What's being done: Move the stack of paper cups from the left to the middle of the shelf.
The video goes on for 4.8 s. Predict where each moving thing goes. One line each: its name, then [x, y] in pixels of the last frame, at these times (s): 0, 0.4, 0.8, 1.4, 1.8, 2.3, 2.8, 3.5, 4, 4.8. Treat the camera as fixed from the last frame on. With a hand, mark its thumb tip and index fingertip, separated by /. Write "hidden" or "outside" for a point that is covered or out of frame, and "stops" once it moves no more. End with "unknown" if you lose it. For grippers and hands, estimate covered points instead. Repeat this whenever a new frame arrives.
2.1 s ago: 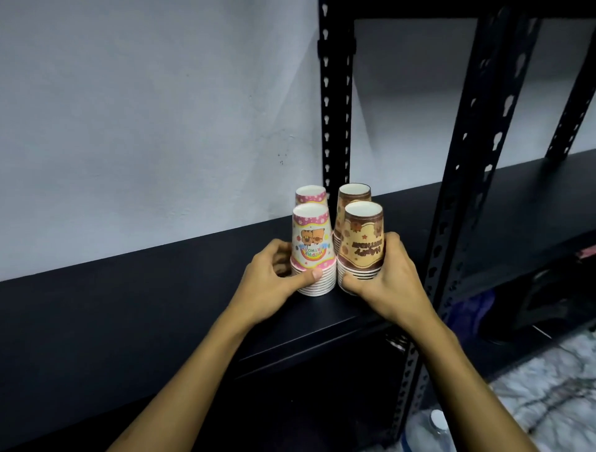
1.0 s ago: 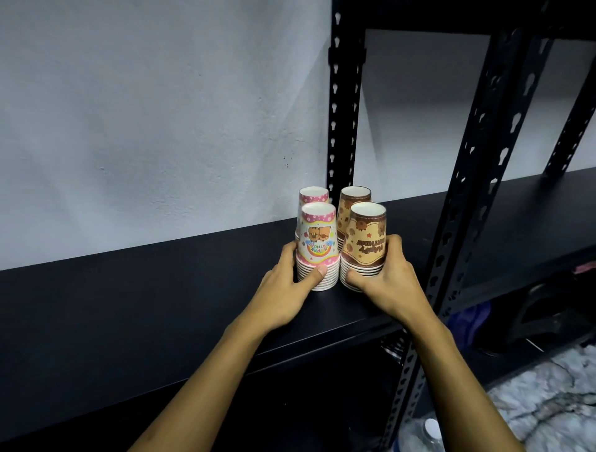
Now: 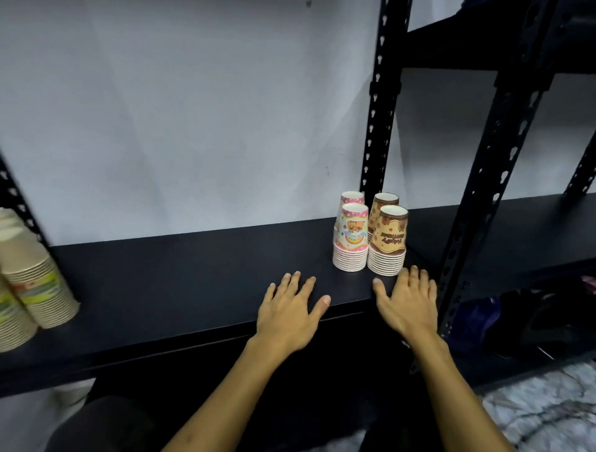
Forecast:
beige paper cup stack with label: [9, 315] [9, 315] [9, 315] outside [6, 293] [148, 245] [179, 219] [175, 212] [174, 208] [169, 205]
beige paper cup stack with label: [37, 280] [37, 280] [37, 280] [29, 277] [55, 274] [176, 237] [199, 214] [193, 207] [191, 204] [186, 201]
left hand: [325, 294]/[312, 272] [231, 317]/[216, 293] [147, 330]/[124, 313] [16, 319]/outside [43, 313]/[0, 297] [170, 269]/[150, 250] [197, 245]/[183, 226] [199, 243]/[183, 225] [201, 240]/[185, 221] [201, 238]/[182, 219]
right hand: [379, 278]/[408, 269] [280, 310]/[302, 287] [175, 316]/[190, 290] [40, 311]/[54, 267] [63, 305]/[73, 271] [182, 265]/[190, 238] [208, 244]/[214, 223] [208, 242]/[213, 221] [210, 239]/[218, 217] [212, 237]/[217, 217]

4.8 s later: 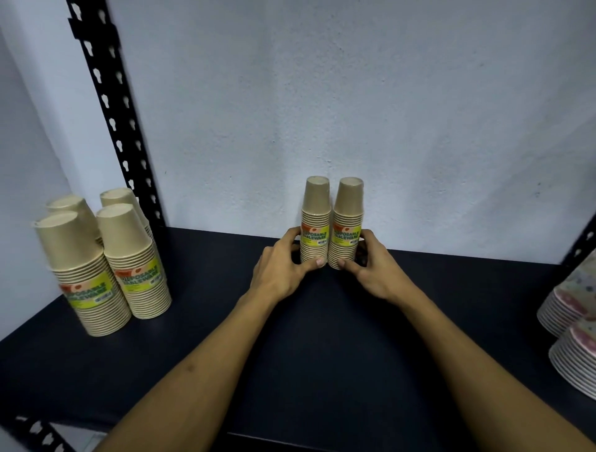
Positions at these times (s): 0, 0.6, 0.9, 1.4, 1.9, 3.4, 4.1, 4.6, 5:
beige paper cup stack with label: [315, 223] [316, 184] stops
beige paper cup stack with label: [346, 224] [350, 185] stops
beige paper cup stack with label: [84, 275] [84, 275] [84, 275] [84, 275] [82, 276] [303, 295] [306, 269] [313, 243] [313, 240]
beige paper cup stack with label: [135, 262] [135, 262] [135, 262] [135, 262] [135, 262] [346, 301] [346, 276] [347, 249] [348, 244]
left hand: [325, 258]/[303, 226] [311, 282]/[288, 259] [307, 313]/[287, 282] [285, 402]/[265, 343] [56, 249]/[13, 191] [317, 251]/[303, 224] [317, 328]/[304, 275] [319, 292]/[297, 262] [324, 284]/[302, 255]
right hand: [338, 260]/[348, 232] [344, 280]/[364, 263] [347, 311]/[365, 284] [346, 350]/[356, 322] [120, 256]/[151, 220] [335, 265]/[350, 235] [334, 325]/[342, 275] [336, 291]/[354, 263] [335, 284]/[355, 257]

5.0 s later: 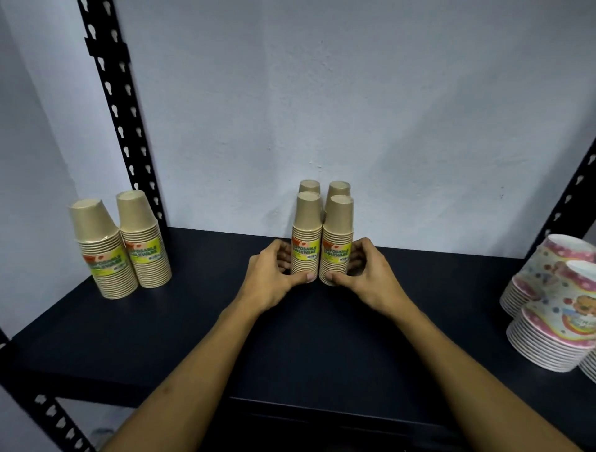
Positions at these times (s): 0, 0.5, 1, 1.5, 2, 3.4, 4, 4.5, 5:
beige paper cup stack with label: [305, 238] [306, 237] [307, 200] stops
beige paper cup stack with label: [336, 240] [336, 240] [339, 203] stops
beige paper cup stack with label: [103, 249] [103, 249] [103, 249] [103, 249] [103, 249] [123, 255] [263, 267] [301, 255] [302, 256]
beige paper cup stack with label: [143, 240] [143, 240] [143, 240] [143, 240] [143, 240] [163, 247] [301, 268] [336, 260] [337, 260]
left hand: [315, 276]/[296, 251] [317, 275]/[295, 252] [314, 284]/[284, 258] [294, 316]/[273, 288] [225, 368]/[211, 324] [144, 288]/[120, 263] [275, 309]/[257, 277] [314, 295]/[294, 265] [315, 298]/[294, 265]
right hand: [325, 276]/[343, 252] [326, 273]/[339, 249] [337, 284]/[358, 264] [336, 306]/[353, 283] [278, 349]/[284, 319] [157, 286]/[171, 255] [294, 312]/[298, 278] [325, 303]/[335, 275] [328, 298]/[338, 269]

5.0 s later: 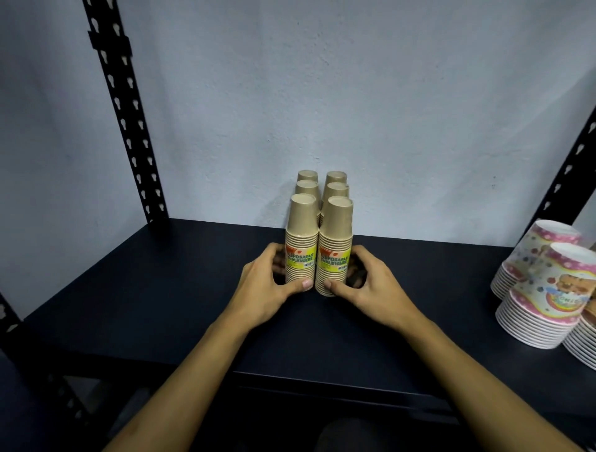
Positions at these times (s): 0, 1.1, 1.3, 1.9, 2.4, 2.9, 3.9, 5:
beige paper cup stack with label: [301, 242] [305, 241] [305, 240] [305, 241] [305, 242] [305, 242] [291, 261] [293, 261]
beige paper cup stack with label: [334, 246] [337, 243] [337, 242] [337, 243] [337, 243] [338, 244] [330, 264] [330, 264]
left hand: [313, 282]/[293, 251] [316, 280]/[292, 252] [316, 279]/[291, 251] [320, 280]/[294, 250] [274, 181]/[280, 192] [296, 196]/[323, 215] [284, 211]/[311, 232] [265, 206]/[285, 220]
right hand: [326, 282]/[335, 255] [327, 278]/[343, 252] [329, 278]/[343, 251] [329, 271]/[345, 252] [366, 190]/[347, 203] [353, 201]/[318, 211] [352, 216]/[319, 225] [371, 212]/[344, 220]

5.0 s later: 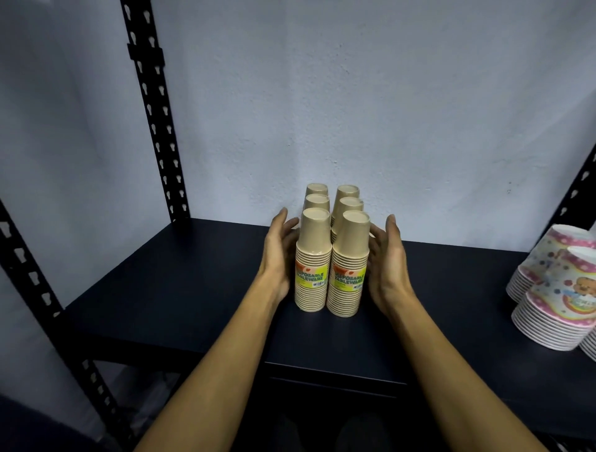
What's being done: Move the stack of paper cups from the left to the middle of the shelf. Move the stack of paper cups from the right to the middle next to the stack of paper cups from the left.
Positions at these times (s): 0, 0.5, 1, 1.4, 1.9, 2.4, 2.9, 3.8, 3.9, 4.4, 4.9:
pink patterned paper cup stack: [562, 299] [562, 299] [562, 299] [562, 299] [562, 299] [562, 299] [562, 299] [477, 287] [451, 280] [420, 271] [387, 250]
brown birthday paper cup stack: [590, 345] [590, 345] [590, 345] [590, 345] [590, 345] [590, 345] [590, 345] [543, 301] [512, 293] [478, 282] [434, 255]
left hand: [289, 207]/[304, 221] [327, 296]/[302, 243] [327, 294]/[304, 243] [320, 321]/[279, 279] [312, 333]/[278, 295] [309, 334]/[276, 301] [509, 374]/[478, 343] [512, 270]/[499, 244] [482, 264]/[471, 239] [442, 253]/[429, 230] [400, 229]/[393, 214]
right hand: [390, 214]/[362, 222] [347, 292]/[354, 246] [347, 295]/[353, 249] [371, 329]/[388, 294] [374, 333]/[389, 302] [380, 343]/[393, 311] [546, 384]/[538, 371] [581, 277]/[581, 255] [544, 270]/[548, 251] [484, 263]/[481, 231] [434, 238]/[434, 212]

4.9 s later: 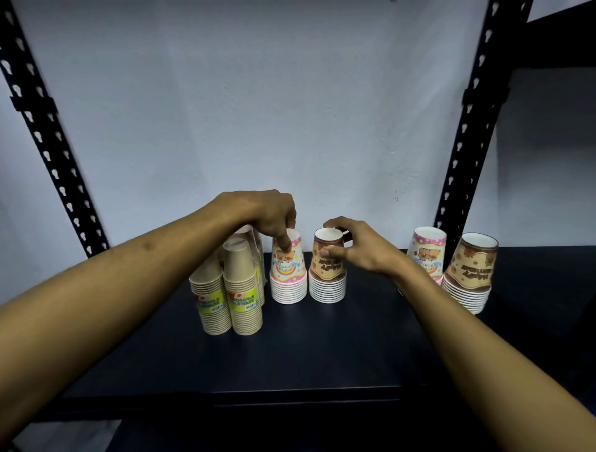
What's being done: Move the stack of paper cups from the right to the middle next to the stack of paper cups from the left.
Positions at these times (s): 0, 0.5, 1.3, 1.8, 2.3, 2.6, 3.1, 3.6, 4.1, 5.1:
pink patterned paper cup stack: [426, 259] [426, 259] [426, 259] [426, 259] [424, 265] [419, 268] [352, 303] [304, 317] [305, 328] [283, 297]
brown birthday paper cup stack: [469, 273] [469, 273] [469, 273] [469, 273] [471, 273] [466, 277] [401, 305] [355, 317] [356, 322] [333, 297]
left hand: [290, 248]/[287, 234] [279, 247]/[279, 232] [279, 248]/[278, 232] [372, 278]/[364, 224] [442, 290]/[413, 258] [434, 294]/[407, 264] [367, 339]/[342, 296] [324, 357]/[298, 305] [319, 303]/[285, 245] [288, 280]/[298, 248]
right hand: [322, 251]/[324, 227] [310, 250]/[317, 229] [310, 248]/[315, 226] [405, 275]/[412, 258] [452, 285]/[481, 265] [449, 290]/[476, 269] [386, 327]/[412, 306] [334, 341]/[370, 314] [352, 296]/[373, 241] [329, 280]/[330, 251]

